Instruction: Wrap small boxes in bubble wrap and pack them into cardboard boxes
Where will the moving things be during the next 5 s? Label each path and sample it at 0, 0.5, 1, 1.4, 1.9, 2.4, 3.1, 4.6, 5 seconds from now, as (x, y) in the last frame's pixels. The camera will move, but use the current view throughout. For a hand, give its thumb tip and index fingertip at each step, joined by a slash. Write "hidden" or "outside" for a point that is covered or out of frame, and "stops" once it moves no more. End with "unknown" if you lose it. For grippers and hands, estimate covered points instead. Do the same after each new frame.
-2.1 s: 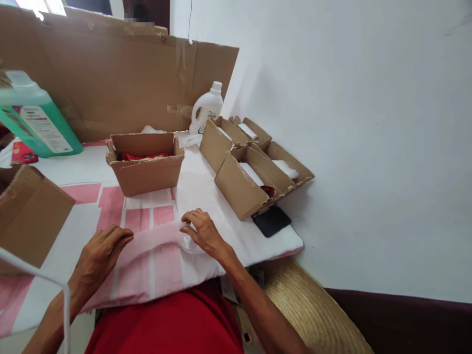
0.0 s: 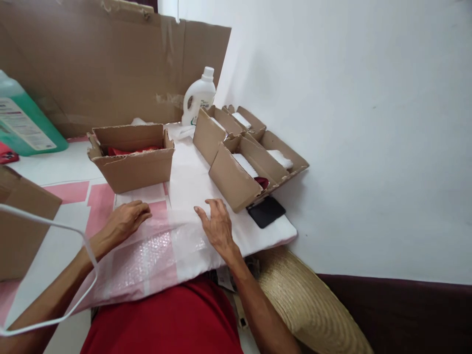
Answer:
clear bubble wrap sheet: (159, 246) (160, 241) (165, 235) (164, 237) (157, 243) (159, 256) (157, 237) (156, 236) (153, 235)
left hand: (150, 213)/(147, 217) (147, 243)/(148, 228) (127, 270)/(123, 245) (131, 269)/(113, 240) (131, 278)/(113, 244) (87, 300)/(105, 276) (102, 265)/(97, 264) (156, 263)/(156, 238) (158, 263)/(158, 238)
right hand: (199, 205)/(203, 205) (185, 234)/(187, 220) (99, 284)/(113, 239) (132, 249)/(138, 218) (194, 241)/(200, 207) (216, 261)/(206, 243) (211, 234)/(211, 238) (168, 257)/(180, 224) (185, 243)/(199, 215)

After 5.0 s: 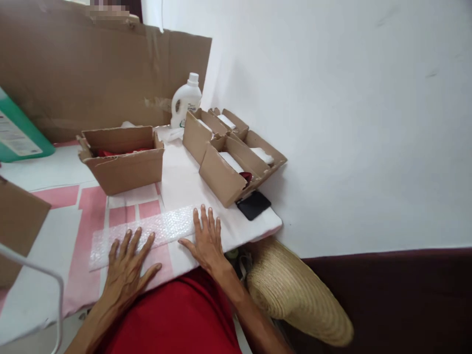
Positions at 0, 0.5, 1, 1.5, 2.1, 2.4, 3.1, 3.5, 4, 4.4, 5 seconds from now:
clear bubble wrap sheet: (147, 233) (156, 230) (153, 232) (175, 219) (175, 219) (175, 218) (171, 222) (163, 242) (167, 233) (169, 230) (171, 231)
left hand: (154, 260)/(153, 236) (118, 266)/(116, 252) (106, 260)/(93, 273) (165, 223)/(159, 233) (184, 231)/(183, 228) (182, 228)/(184, 227) (146, 237)/(159, 233) (163, 267)/(175, 265) (173, 214)/(176, 210) (170, 217)/(173, 208) (173, 238)/(171, 216)
right hand: (179, 239)/(191, 211) (148, 263)/(145, 244) (146, 265)/(148, 247) (154, 264)/(152, 250) (161, 260)/(154, 260) (175, 264)/(168, 262) (187, 233)/(180, 225) (188, 249)/(171, 239) (177, 243)/(173, 245) (181, 235)/(179, 236) (167, 243)/(175, 216)

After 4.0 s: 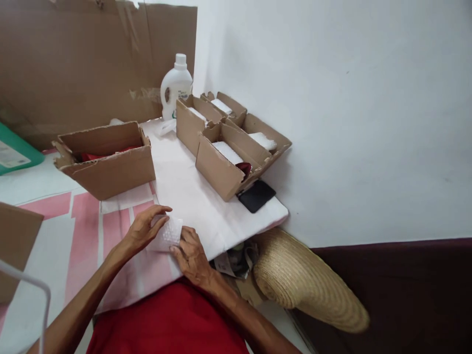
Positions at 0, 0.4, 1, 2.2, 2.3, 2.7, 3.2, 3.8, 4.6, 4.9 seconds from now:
clear bubble wrap sheet: (167, 233) (169, 229) (171, 230) (117, 153) (118, 159) (121, 163) (175, 126) stops
open cardboard box with red packets: (108, 162) (108, 162) (108, 162) (108, 162) (108, 162) (108, 162) (80, 171) (96, 168) (176, 127) (172, 134)
left hand: (166, 217)/(170, 212) (164, 220)/(166, 209) (171, 239)/(166, 218) (99, 191)/(75, 169) (99, 194)/(80, 174) (64, 188)/(23, 175) (68, 178)/(67, 173) (73, 190)/(79, 184) unknown
right hand: (172, 247)/(169, 249) (178, 237)/(176, 238) (164, 246)/(170, 218) (102, 144)/(103, 150) (101, 154)/(103, 158) (95, 159)/(96, 148) (129, 157)/(121, 156) (141, 176)/(148, 158) (174, 165)/(189, 149) (185, 171)/(193, 160)

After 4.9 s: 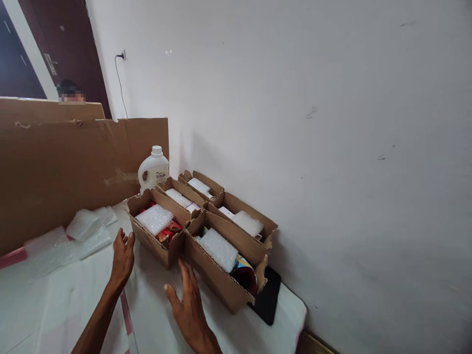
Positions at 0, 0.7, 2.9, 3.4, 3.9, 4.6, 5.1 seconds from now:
clear bubble wrap sheet: (86, 226) (86, 226) (91, 226) (114, 222) (124, 314) outside hidden
left hand: (132, 238)/(124, 233) outside/(105, 335) unknown
right hand: (171, 286)/(180, 260) (178, 300)/(178, 284) (87, 230)/(83, 231) (132, 208)/(132, 215) unknown

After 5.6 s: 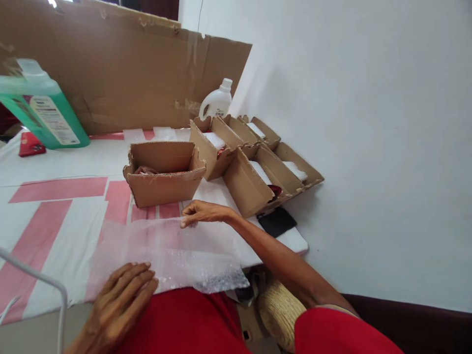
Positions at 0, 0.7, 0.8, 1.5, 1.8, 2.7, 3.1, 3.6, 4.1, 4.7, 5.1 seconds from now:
clear bubble wrap sheet: (168, 256) (181, 245) (174, 243) (166, 252) (169, 261) (171, 246) (170, 246) (169, 248) (173, 250) (175, 248) (170, 247)
left hand: (142, 289)/(157, 283) (140, 266)/(139, 241) (137, 266)/(139, 243) (145, 270)/(129, 237) (108, 298)/(130, 270) (120, 263)/(118, 259) (121, 261)/(113, 247) (175, 272)/(184, 253) (174, 273)/(183, 253) (172, 274)/(182, 251) (144, 265)/(140, 245)
right hand: (179, 228)/(196, 223) (116, 288)/(132, 236) (109, 287)/(124, 237) (205, 250)/(214, 215) (225, 273)/(214, 247) (225, 243)/(226, 250) (222, 239)/(227, 250) (233, 237)/(231, 240) (184, 272)/(197, 236) (169, 279)/(173, 251) (170, 280)/(170, 261)

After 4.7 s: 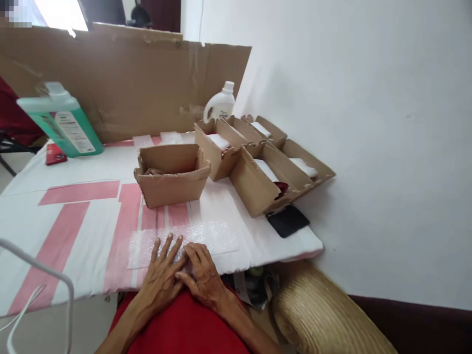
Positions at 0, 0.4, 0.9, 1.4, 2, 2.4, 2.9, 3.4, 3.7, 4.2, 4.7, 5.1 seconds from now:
clear bubble wrap sheet: (183, 245) (178, 244) (184, 242) (212, 233) (209, 231) (211, 231) (203, 234) (216, 235) (217, 237) (217, 238) (210, 242) (214, 239)
left hand: (181, 271)/(190, 248) (154, 260)/(150, 242) (142, 258)/(132, 266) (205, 240)/(197, 248) (214, 247)/(214, 240) (203, 244)/(203, 237) (200, 242)/(181, 225) (208, 251)/(221, 242) (210, 256)/(224, 238) (215, 265)/(227, 243) (204, 233)/(205, 224) (209, 229)/(207, 227)
right hand: (178, 274)/(181, 247) (179, 275)/(179, 256) (179, 273)/(180, 255) (185, 276)/(183, 266) (196, 280)/(191, 280) (201, 262)/(199, 250) (192, 263)/(195, 253) (217, 248)/(220, 247) (220, 247)/(224, 243) (224, 251)/(229, 232) (218, 243)/(218, 227) (218, 234)/(220, 235)

